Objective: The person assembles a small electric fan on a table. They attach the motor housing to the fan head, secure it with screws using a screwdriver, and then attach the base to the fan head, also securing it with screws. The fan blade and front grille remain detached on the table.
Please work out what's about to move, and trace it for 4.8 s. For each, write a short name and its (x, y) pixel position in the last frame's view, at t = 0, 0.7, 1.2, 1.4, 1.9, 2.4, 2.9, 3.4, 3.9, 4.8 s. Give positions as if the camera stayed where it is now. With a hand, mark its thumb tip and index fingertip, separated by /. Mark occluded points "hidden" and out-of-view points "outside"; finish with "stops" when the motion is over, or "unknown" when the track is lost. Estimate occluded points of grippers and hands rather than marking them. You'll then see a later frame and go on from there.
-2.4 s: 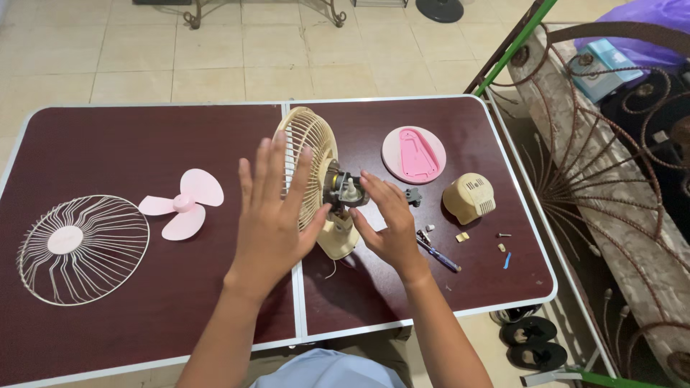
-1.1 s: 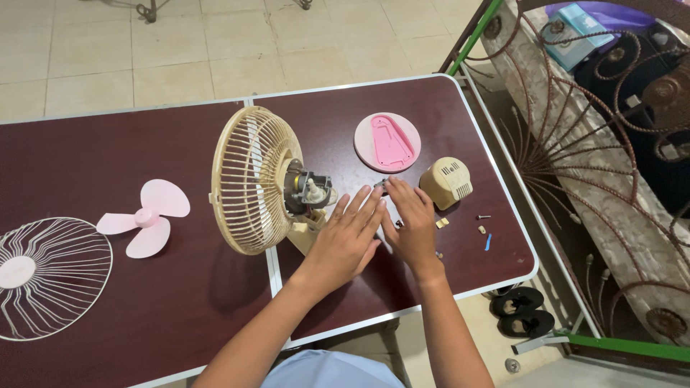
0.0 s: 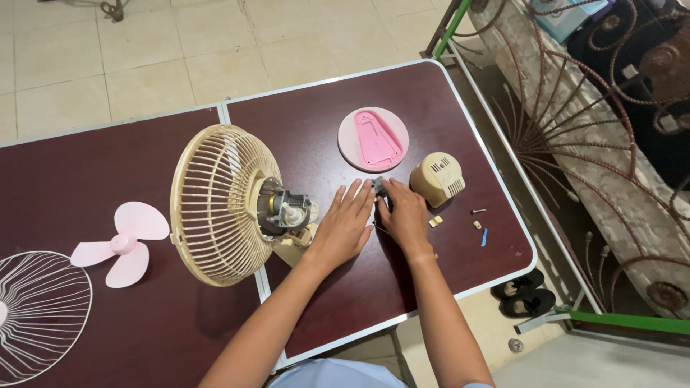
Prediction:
gray gearbox cover: (379, 186) (375, 181) (365, 174) (350, 178) (308, 194) (287, 205) (285, 216) (286, 215) (290, 215) (292, 223)
left hand: (369, 229)/(371, 190) (379, 243)/(382, 198) (366, 249)/(357, 195) (342, 249)/(323, 194) (288, 247)/(248, 195) (288, 254)/(277, 214) (285, 253)/(269, 222) (283, 251)/(273, 224) (279, 249)/(275, 226) (251, 232)/(169, 177)
right hand: (380, 199)/(384, 182) (380, 197)/(383, 184) (372, 191)/(378, 176) (361, 192)/(368, 178) (323, 204)/(325, 187) (302, 218)/(298, 199) (298, 224)/(290, 201) (303, 220)/(299, 204) (321, 218)/(306, 209) (291, 249)/(297, 208)

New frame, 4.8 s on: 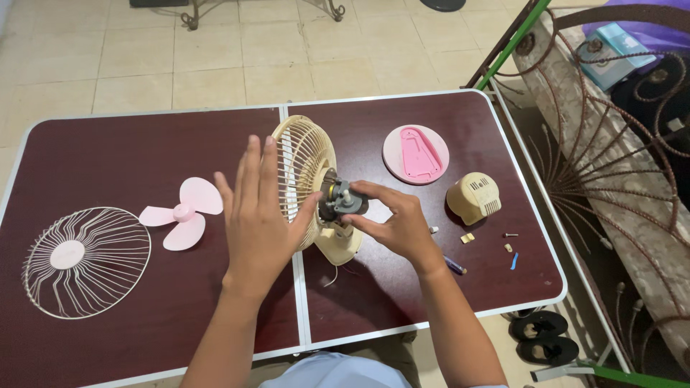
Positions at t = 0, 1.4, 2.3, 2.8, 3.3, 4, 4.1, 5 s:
cream fan body with rear grille: (317, 190) (335, 194) (325, 196) stops
gray gearbox cover: (347, 200) (362, 225) (361, 221) (360, 220) (360, 220) (360, 220) (360, 220) (362, 213)
left hand: (319, 198)/(268, 140) (341, 224)/(326, 176) (402, 248)/(411, 202) (415, 245)/(428, 203) (415, 265)/(429, 227) (408, 272)/(426, 244) (404, 274)/(425, 250) (373, 251)/(374, 235)
right hand: (346, 220)/(355, 186) (354, 244)/(373, 214) (405, 224)/(414, 201) (406, 224)/(411, 207) (398, 223)/(401, 206) (395, 225)/(394, 221) (394, 222)/(395, 216) (385, 212)/(380, 205)

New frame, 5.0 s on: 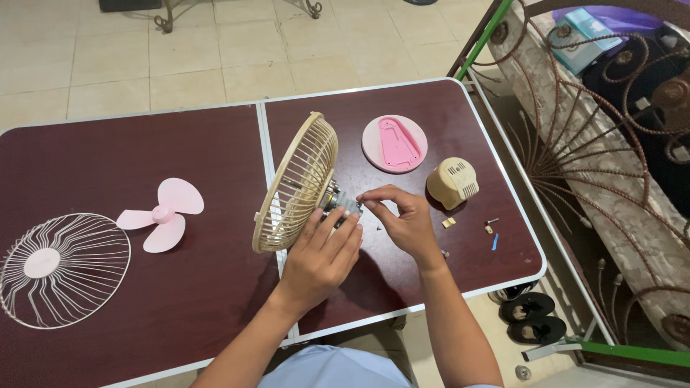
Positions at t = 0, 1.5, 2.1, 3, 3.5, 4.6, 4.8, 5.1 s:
gray gearbox cover: (346, 206) (347, 208) (342, 210) (342, 210) (342, 210) (346, 215) (345, 219) (337, 227)
blue-handled screwdriver: (441, 246) (441, 246) (433, 241) (425, 237) (431, 214) (400, 188) (397, 190) (395, 190)
left hand: (356, 241)/(356, 225) (355, 247)/(364, 226) (399, 260)/(412, 236) (399, 245)/(408, 215) (407, 251)/(419, 223) (358, 260)/(365, 239) stops
right hand: (367, 203)/(363, 196) (372, 213)/(370, 193) (394, 222)/(391, 197) (425, 243)/(428, 238) (433, 223)/(438, 211) (415, 175)/(411, 165) (410, 177)/(407, 167) (406, 179)/(403, 167)

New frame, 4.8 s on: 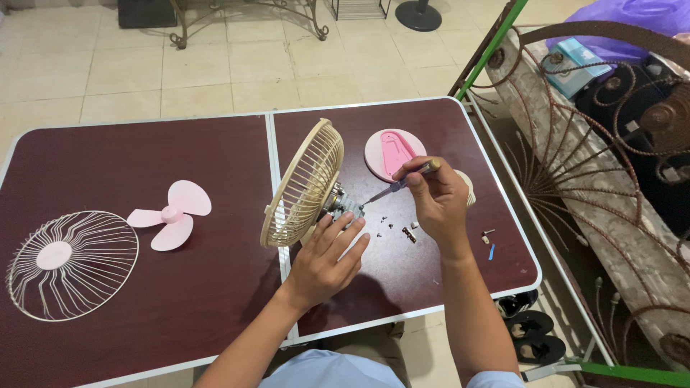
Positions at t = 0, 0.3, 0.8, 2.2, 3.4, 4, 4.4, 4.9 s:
cream fan body with rear grille: (312, 189) (312, 189) (312, 189) (309, 182) (304, 159) stops
gray gearbox cover: (349, 207) (345, 205) (345, 205) (345, 205) (345, 205) (328, 181) stops
blue-handled screwdriver: (398, 185) (396, 185) (388, 189) (365, 181) (353, 150) (355, 147) (354, 148) (353, 152)
left hand: (358, 253)/(366, 235) (358, 250)/(369, 234) (342, 223)/(347, 189) (319, 259)/(336, 239) (335, 218)/(332, 198) (329, 203)/(323, 181) stops
right hand: (410, 175)/(407, 166) (406, 176)/(404, 166) (394, 179)/(393, 161) (367, 178)/(373, 149) (368, 137)/(358, 106) (365, 134)/(362, 112) (366, 136)/(361, 119) (353, 139)/(361, 123)

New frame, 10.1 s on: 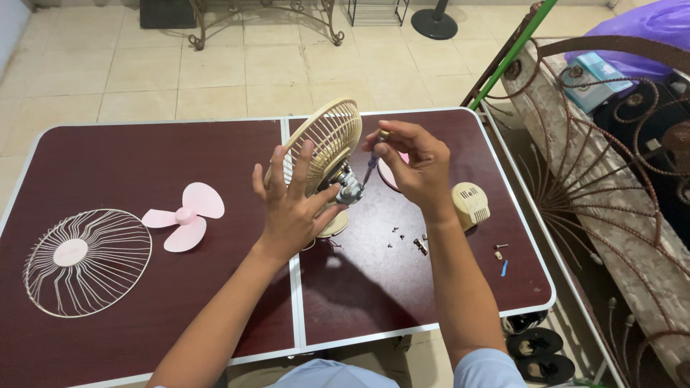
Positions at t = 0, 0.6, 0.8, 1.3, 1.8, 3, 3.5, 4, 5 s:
blue-handled screwdriver: (373, 160) (376, 160) (380, 157) (410, 141) (412, 165) (407, 205) (400, 203) (400, 203) hidden
small dark screw: (396, 230) (396, 230) (396, 230) (396, 230) (396, 230) (396, 230) (396, 230) (393, 217) (387, 183)
left hand: (343, 210)/(336, 192) (343, 209)/(335, 191) (346, 208)/(335, 191) (383, 222)/(365, 183) (419, 238)/(419, 192) (378, 232)/(391, 208) (377, 232)/(390, 208) (376, 233)/(391, 209) (376, 227)/(387, 202)
right hand: (377, 148)/(379, 125) (382, 144)/(388, 125) (391, 137)/(399, 119) (432, 148)/(446, 142) (423, 180)/(429, 171) (421, 216)/(423, 208) (408, 220)/(407, 214) (398, 229)/(394, 226) (389, 189)/(390, 181)

